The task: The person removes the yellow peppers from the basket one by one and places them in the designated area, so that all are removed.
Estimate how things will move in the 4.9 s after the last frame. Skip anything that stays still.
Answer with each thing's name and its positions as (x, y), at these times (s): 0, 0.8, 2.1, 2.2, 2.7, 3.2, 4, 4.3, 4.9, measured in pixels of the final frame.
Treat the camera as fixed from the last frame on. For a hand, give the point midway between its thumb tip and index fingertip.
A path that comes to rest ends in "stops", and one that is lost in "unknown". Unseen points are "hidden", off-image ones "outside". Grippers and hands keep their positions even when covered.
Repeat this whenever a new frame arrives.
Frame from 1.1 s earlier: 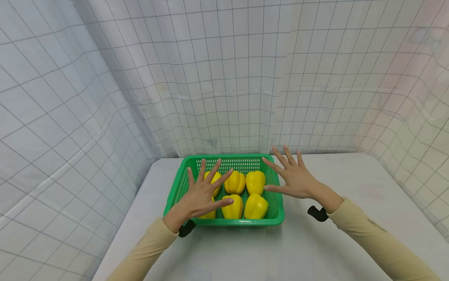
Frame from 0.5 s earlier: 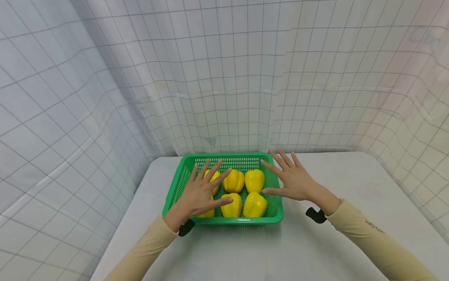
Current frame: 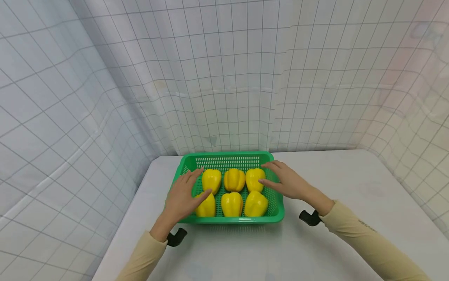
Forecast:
left hand: (200, 180) (172, 188) (168, 191) stops
right hand: (253, 174) (245, 182) (245, 198) (244, 199) (240, 194) (238, 199) stops

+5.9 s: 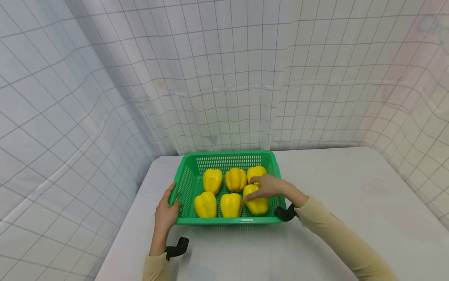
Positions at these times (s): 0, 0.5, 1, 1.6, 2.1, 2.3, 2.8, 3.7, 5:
yellow bell pepper: (256, 200) (256, 195) (256, 192) (260, 187) (264, 185) (266, 182) (277, 168) (295, 163) (295, 169)
right hand: (240, 191) (240, 188) (244, 182) (247, 178) (253, 175) (256, 173) (271, 159) (289, 154) (287, 162)

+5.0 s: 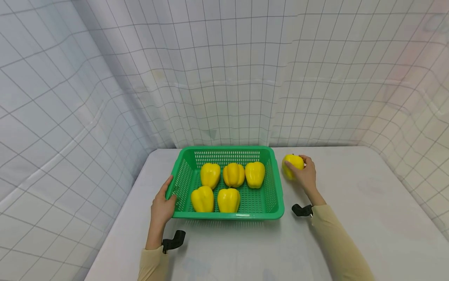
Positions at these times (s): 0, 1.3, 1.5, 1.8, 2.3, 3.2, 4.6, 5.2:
right hand: (286, 159) (288, 161) (289, 161) (289, 161) (291, 160) (286, 150) (250, 158) (243, 164)

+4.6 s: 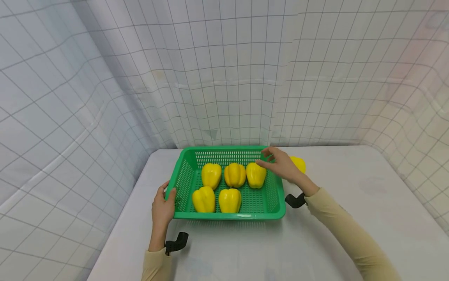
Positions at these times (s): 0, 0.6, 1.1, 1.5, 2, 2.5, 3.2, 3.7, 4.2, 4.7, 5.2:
right hand: (251, 158) (244, 164) (243, 166) (244, 169) (243, 171) (241, 172) (239, 174) (238, 173) (239, 171) (241, 168) (247, 161)

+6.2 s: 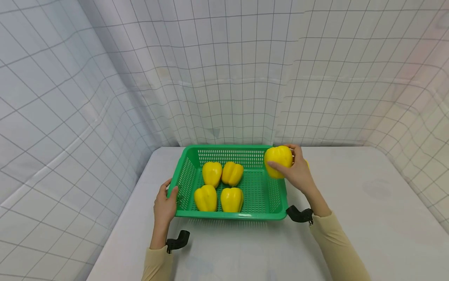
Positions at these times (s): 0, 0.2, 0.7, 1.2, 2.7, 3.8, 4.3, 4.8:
yellow bell pepper: (279, 162) (283, 162) (298, 160) (314, 159) (321, 167) (320, 170) stops
right hand: (271, 154) (275, 154) (290, 152) (307, 152) (316, 161) (316, 165) stops

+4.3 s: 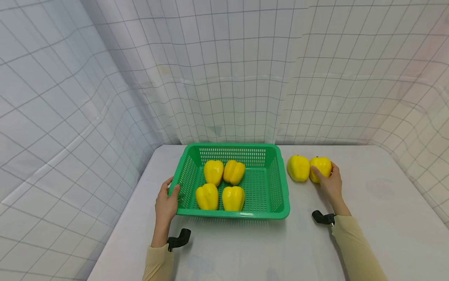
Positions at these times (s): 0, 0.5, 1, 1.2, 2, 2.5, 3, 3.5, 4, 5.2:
right hand: (316, 164) (315, 164) (316, 165) (318, 164) (318, 150) (292, 147) (265, 149) (238, 159) (227, 174) (223, 192)

